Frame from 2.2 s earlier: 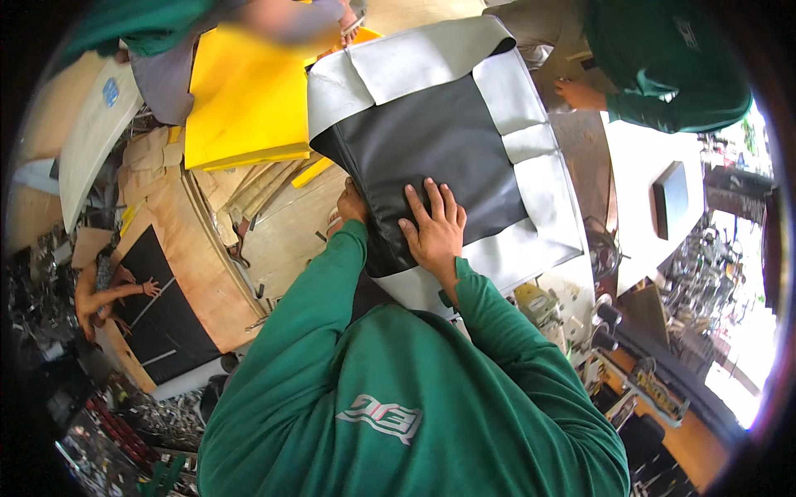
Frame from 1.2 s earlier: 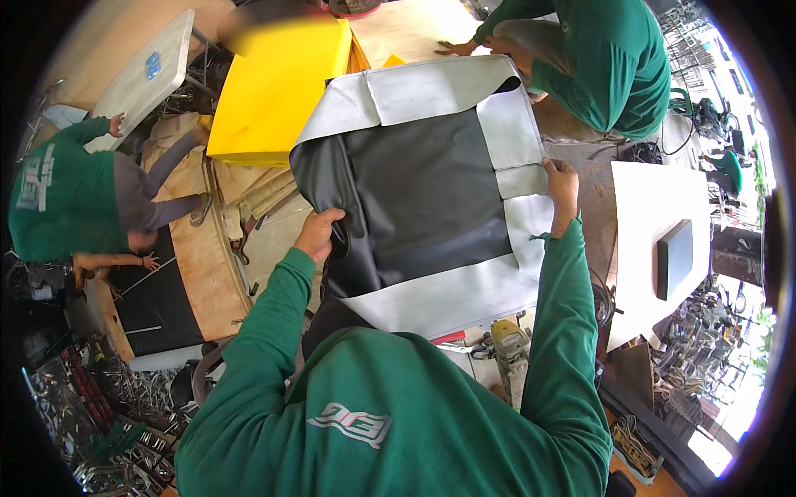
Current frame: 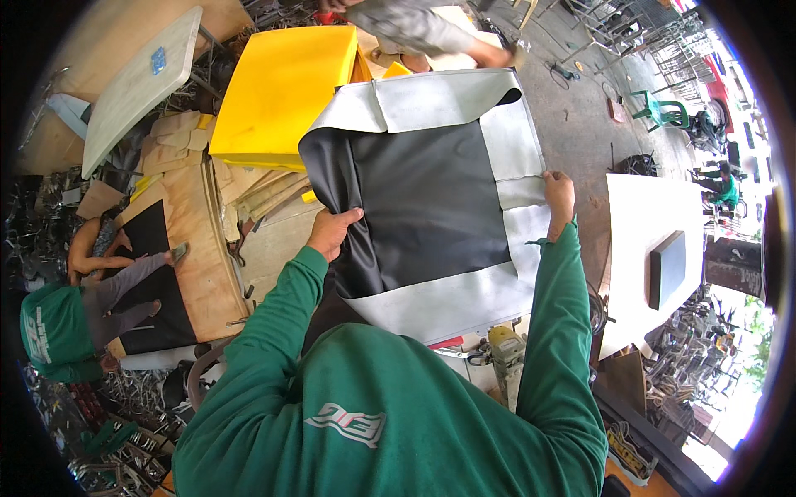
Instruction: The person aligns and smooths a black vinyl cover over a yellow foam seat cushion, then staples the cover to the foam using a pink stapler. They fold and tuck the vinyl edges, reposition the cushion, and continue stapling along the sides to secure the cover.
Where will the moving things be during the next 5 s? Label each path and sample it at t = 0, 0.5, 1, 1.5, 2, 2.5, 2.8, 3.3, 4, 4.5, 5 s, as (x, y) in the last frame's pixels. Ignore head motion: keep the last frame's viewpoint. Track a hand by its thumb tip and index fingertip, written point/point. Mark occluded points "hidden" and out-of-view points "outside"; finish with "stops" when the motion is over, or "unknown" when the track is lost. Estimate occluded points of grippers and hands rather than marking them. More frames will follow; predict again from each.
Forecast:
left hand: (359, 209)/(356, 203) (353, 209)/(357, 204) (347, 204)/(354, 205) (351, 199)/(361, 206) (351, 213)/(356, 212) (364, 209)/(366, 207) (362, 210)/(362, 203) (359, 212)/(360, 205) (347, 195)/(355, 210) (360, 202)/(362, 218) (327, 204)/(338, 209)
right hand: (545, 171)/(548, 175) (543, 175)/(549, 175) (490, 193)/(523, 171) (528, 175)/(546, 168) (543, 171)/(554, 174) (543, 171)/(549, 175) stops

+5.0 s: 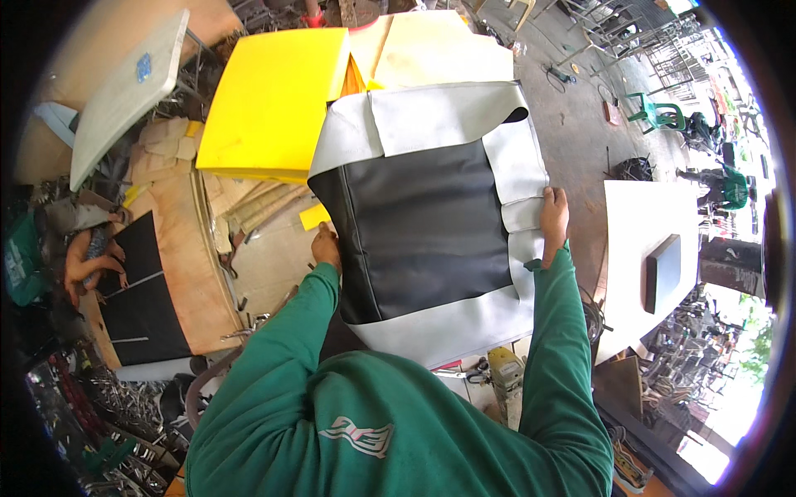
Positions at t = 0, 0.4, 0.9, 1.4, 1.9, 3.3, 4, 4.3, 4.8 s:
left hand: (320, 221)/(332, 225) (310, 117)/(302, 116) (344, 109)/(340, 107) (346, 107)/(342, 106) (341, 109)/(342, 107) (382, 261)/(404, 281) (345, 259)/(379, 271) stops
right hand: (548, 186)/(548, 190) (535, 203)/(550, 203) (402, 360)/(411, 370) (413, 359)/(409, 362) (420, 364)/(416, 364) (362, 249)/(368, 250) (317, 269)/(332, 273) (345, 257)/(355, 258) (355, 259)/(366, 250)

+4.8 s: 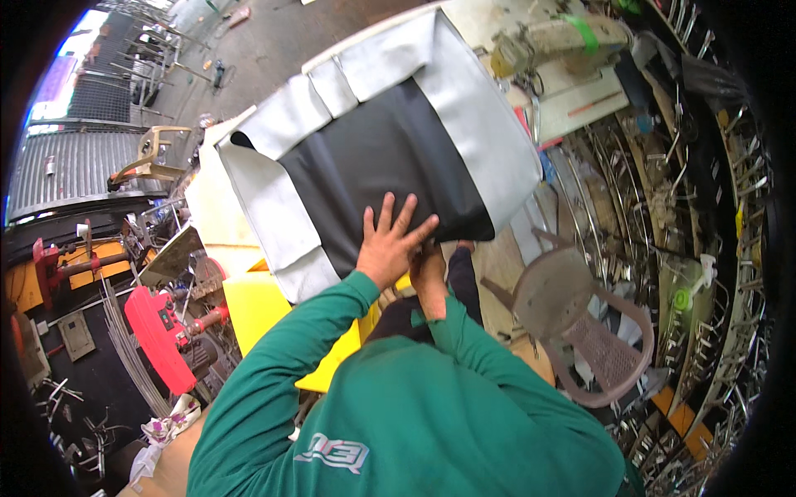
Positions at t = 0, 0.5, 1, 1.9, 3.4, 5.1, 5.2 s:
black and grey vinyl cover: (379, 162) (387, 167) (386, 156) (398, 202) (446, 51) (510, 144) (511, 150)
left hand: (419, 250)/(434, 218) (385, 121)/(362, 90) (348, 66)/(334, 58) (316, 173)/(320, 172) (270, 168)/(268, 166) (305, 120)/(281, 113) (314, 117)/(292, 104)
right hand: (429, 235)/(421, 225) (429, 240)/(426, 232) (435, 251)/(434, 241) (486, 275)/(475, 267) (467, 103)/(462, 103) (464, 78)/(462, 85) (464, 78)/(462, 85)

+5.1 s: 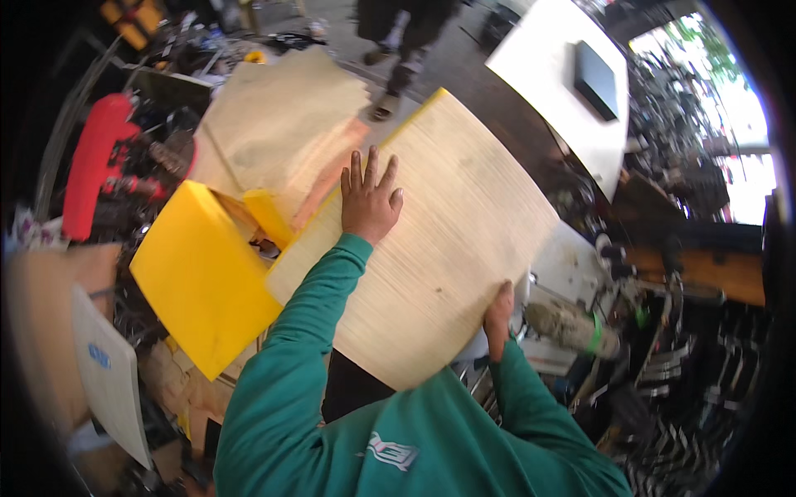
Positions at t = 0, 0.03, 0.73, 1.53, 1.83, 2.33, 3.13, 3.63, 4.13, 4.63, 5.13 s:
black and grey vinyl cover: (479, 342) (475, 346) (474, 291) (510, 277) (483, 326) (480, 322) (475, 300) (474, 298) (486, 290) (495, 294) (480, 298)
yellow foam cushion with plywood base: (417, 242) (417, 244) (424, 250) (442, 264) (441, 261) (438, 254) (433, 251) (436, 250) (427, 251) stops
pink stapler: (512, 347) (512, 347) (512, 347) (512, 347) (512, 347) (512, 347) (512, 347) (480, 318) (492, 312) (488, 307) (506, 332)
left hand: (402, 194)/(395, 164) (410, 203)/(410, 172) (468, 293)/(474, 278) (477, 314)/(473, 310) (478, 312)/(470, 311) (477, 313)/(471, 316) (463, 293)/(451, 242) (465, 294)/(455, 244) (471, 294)/(462, 246) (476, 294)/(469, 250) (470, 294)/(461, 247)
right hand: (505, 280)/(497, 275) (505, 280)/(497, 275) (484, 303)/(488, 304) (475, 295)/(477, 300) (494, 308)/(482, 287) (488, 301)/(488, 292) (474, 342)/(483, 331) (472, 323)/(474, 313) (481, 315)/(490, 308) (485, 314)/(496, 306) (497, 334)/(507, 326)

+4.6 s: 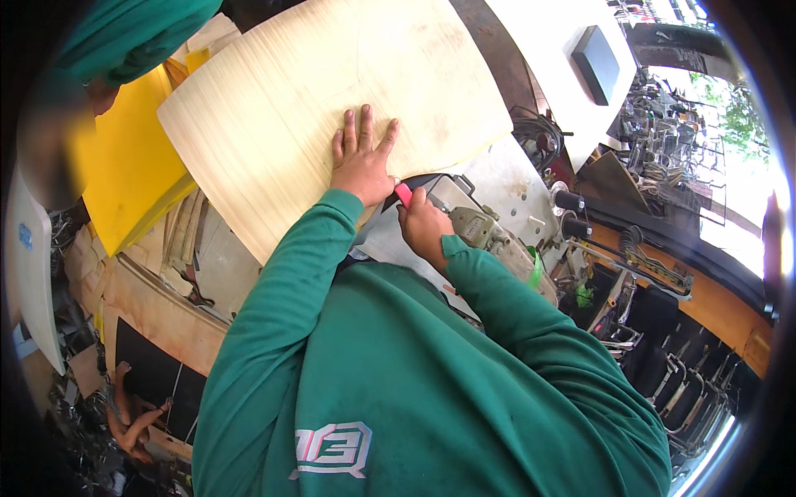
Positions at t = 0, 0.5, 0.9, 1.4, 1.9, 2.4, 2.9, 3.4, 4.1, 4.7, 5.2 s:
black and grey vinyl cover: (417, 183) (397, 186) (395, 178) (394, 180) (393, 181) (423, 179) (453, 186) (449, 187) (454, 198) (362, 38) (355, 57)
yellow foam cushion with plywood base: (336, 112) (343, 111) (350, 106) (347, 103) (344, 101) (337, 102) (356, 113) (356, 112) (364, 120) (362, 137) (373, 155)
pink stapler: (404, 195) (426, 243) (418, 207) (404, 193) (420, 228) (436, 239) stops
right hand: (400, 208)/(417, 203) (412, 244)/(428, 238) (393, 211)/(406, 200) (394, 200)/(407, 195) (406, 234)/(428, 218) (396, 175)/(390, 177) (401, 193)/(404, 197) (400, 199)/(400, 204) (404, 214)/(399, 220) (414, 218)/(404, 218) (424, 222)/(415, 224)

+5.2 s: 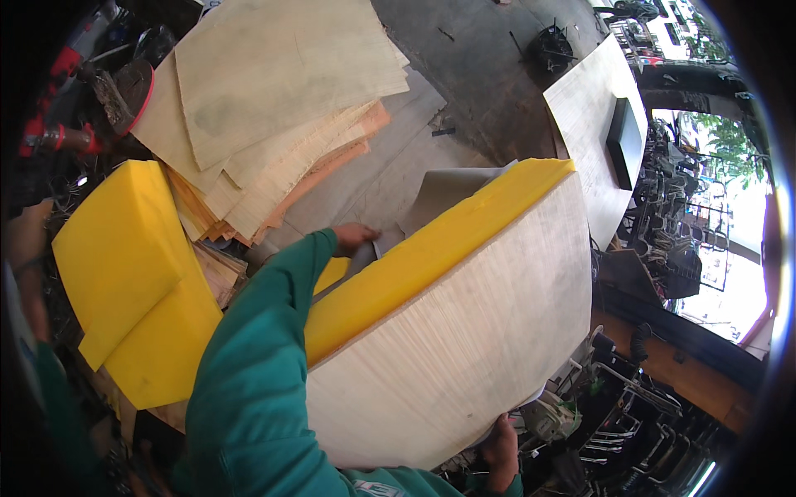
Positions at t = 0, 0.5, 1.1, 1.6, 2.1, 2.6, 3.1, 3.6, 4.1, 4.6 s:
black and grey vinyl cover: (429, 205) (373, 210) (460, 188) (605, 286) (695, 450) (649, 115) (576, 329) (553, 335) (547, 329) (639, 377)
yellow foam cushion with plywood base: (448, 329) (422, 316) (452, 334) (453, 407) outside (607, 292) (503, 306) (481, 325) (493, 319) (596, 345)
left hand: (380, 234)/(379, 239) (359, 217)/(353, 210) (461, 244)/(401, 215) (578, 446)/(528, 381) unknown
right hand: (503, 413)/(490, 403) (493, 400)/(483, 392) (497, 377)/(474, 364) (506, 393)/(482, 371) (692, 392)/(683, 353) (630, 342)/(634, 336) (543, 333)/(561, 333) (532, 346)/(540, 364) (547, 346)/(524, 367) (631, 384)/(608, 410)

